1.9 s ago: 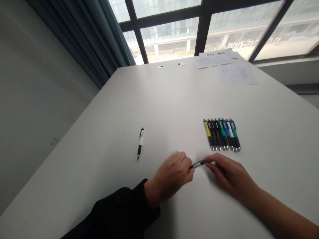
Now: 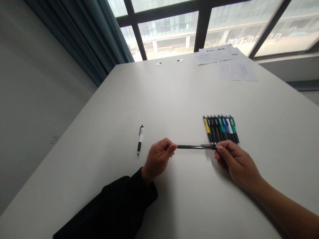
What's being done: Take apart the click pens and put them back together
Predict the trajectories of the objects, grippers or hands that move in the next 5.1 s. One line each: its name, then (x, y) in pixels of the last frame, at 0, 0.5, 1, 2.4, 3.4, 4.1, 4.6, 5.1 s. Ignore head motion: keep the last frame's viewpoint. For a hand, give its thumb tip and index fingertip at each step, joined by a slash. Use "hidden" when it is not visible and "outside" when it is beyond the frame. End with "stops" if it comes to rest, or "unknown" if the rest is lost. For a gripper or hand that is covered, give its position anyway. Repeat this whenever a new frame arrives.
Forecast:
black click pen: (196, 147) (197, 149) (197, 151) (188, 156) (192, 162) (195, 157) (193, 160) (196, 164)
left hand: (177, 144)/(172, 153) (176, 143)/(172, 157) (177, 144)/(171, 162) (174, 139)/(179, 142) (195, 165)/(192, 162) (199, 163)/(190, 164) (197, 164)/(188, 168) (198, 171)/(193, 166)
right hand: (218, 147)/(216, 153) (218, 146)/(220, 161) (218, 146)/(222, 164) (204, 174)/(209, 180) (203, 164)/(204, 165) (202, 162)/(199, 161) (203, 167)/(198, 160) (205, 169)/(200, 171)

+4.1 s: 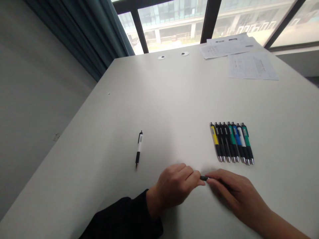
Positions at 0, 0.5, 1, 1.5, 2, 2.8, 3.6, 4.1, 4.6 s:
black click pen: (201, 177) (200, 182) (203, 187) (198, 185) (180, 178) (180, 174) (172, 171) (178, 181) (174, 171)
thin ink refill: hidden hidden hidden hidden hidden (204, 180) (196, 178) (206, 194) (208, 185)
left hand: (206, 184)/(194, 182) (204, 186)/(193, 188) (204, 193)/(199, 186) (199, 188)/(194, 189) (194, 187)/(204, 181) (193, 183)/(201, 177) (191, 177)/(189, 179) (200, 191)/(196, 192) (193, 181)/(194, 179)
right hand: (209, 182)/(205, 180) (210, 189)/(205, 181) (213, 193)/(206, 196) (214, 193)/(211, 193) (213, 187)/(209, 186) (212, 187)/(205, 178) (219, 187)/(213, 185) (217, 197)/(214, 192) (225, 195)/(227, 202)

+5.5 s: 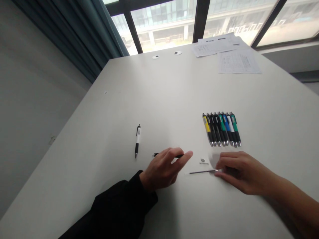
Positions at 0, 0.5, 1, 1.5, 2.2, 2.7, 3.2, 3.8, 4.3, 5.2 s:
black click pen: (173, 156) (186, 172) (198, 189) (198, 183) (199, 183) (199, 182) (193, 170) (195, 175) stops
thin ink refill: (203, 172) (203, 172) (203, 172) (203, 172) (205, 172) (215, 154) (230, 149) (227, 156) (225, 156) hidden
left hand: (181, 162)/(192, 156) (209, 194)/(210, 190) (181, 155)/(182, 155) (174, 150)/(165, 162) (195, 182)/(180, 186) (206, 191)/(201, 183) (195, 174)/(194, 176) (197, 177)/(195, 184) (197, 175)/(194, 182) (198, 178)/(196, 179)
right hand: (217, 175)/(220, 175) (211, 188)/(213, 190) (218, 188)/(220, 192) (218, 174)/(219, 172) (218, 171)/(222, 175) (226, 162)/(231, 165) (251, 153)/(246, 150) (235, 142)/(236, 149) (234, 143)/(233, 148) (215, 169)/(215, 172)

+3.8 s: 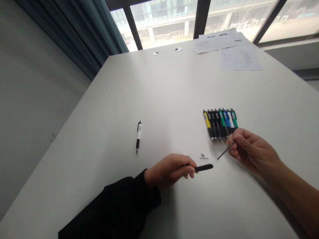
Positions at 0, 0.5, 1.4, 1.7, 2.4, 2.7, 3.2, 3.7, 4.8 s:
black click pen: (195, 169) (195, 168) (195, 167) (195, 168) (195, 171) (195, 169) (186, 156) (187, 157) (188, 158)
small metal spring: (204, 158) (204, 158) (204, 158) (204, 158) (204, 158) (204, 158) (211, 152) (210, 154) (209, 155)
left hand: (197, 171)/(195, 178) (197, 169)/(194, 176) (198, 172)/(196, 174) (197, 173)/(195, 172) (199, 179)/(195, 175) (198, 175)/(196, 173) (189, 160)/(185, 158) (189, 161)/(186, 159) (190, 161)/(188, 160)
right hand: (235, 137)/(236, 144) (234, 137)/(233, 143) (215, 163)/(214, 166) (215, 165)/(218, 172) (212, 169)/(216, 172) (212, 164)/(208, 160) (217, 156)/(216, 156) (218, 153)/(216, 155) (215, 156)/(214, 159)

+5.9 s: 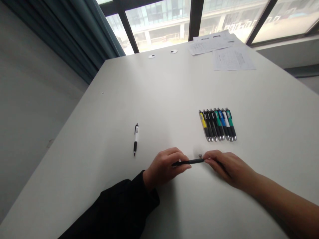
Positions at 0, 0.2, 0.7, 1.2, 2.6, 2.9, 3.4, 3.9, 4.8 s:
black click pen: (188, 162) (189, 162) (187, 157) (187, 158) (191, 163) (193, 163) (194, 165) (198, 158) (204, 185)
silver pen tip cone: (200, 155) (200, 155) (203, 154) (208, 155) hidden (208, 162) (209, 164) (215, 147) (206, 156)
left hand: (190, 167)/(188, 164) (190, 166)/(188, 163) (187, 161)/(186, 160) (188, 162)/(187, 160) (191, 167)/(189, 164) (190, 165)/(190, 164) (192, 168)/(191, 166) (197, 182)/(203, 164) (207, 227)/(214, 197)
right hand: (208, 160)/(204, 161) (208, 163)/(201, 159) (205, 157)/(201, 156) (209, 157)/(205, 156) (206, 163)/(209, 167) (207, 166)/(209, 168) (208, 167)/(204, 164) (212, 149)/(210, 153) (203, 161)/(209, 170)

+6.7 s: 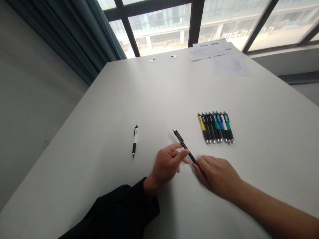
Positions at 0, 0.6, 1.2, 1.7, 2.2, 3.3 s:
black click pen: (186, 149) (200, 129) stops
white click pen with black grip: (135, 141) (135, 141) (135, 141) (168, 148) (185, 160) (189, 146)
left hand: (189, 149)/(186, 149) (187, 150)/(187, 150) (161, 141)/(155, 143) (165, 149)/(169, 147) (185, 167)/(186, 163) (169, 147)/(172, 146)
right hand: (194, 164)/(200, 169) (202, 145)/(209, 153) (201, 145)/(210, 155) (203, 153)/(201, 147) (205, 162)/(199, 160) (214, 150)/(210, 152)

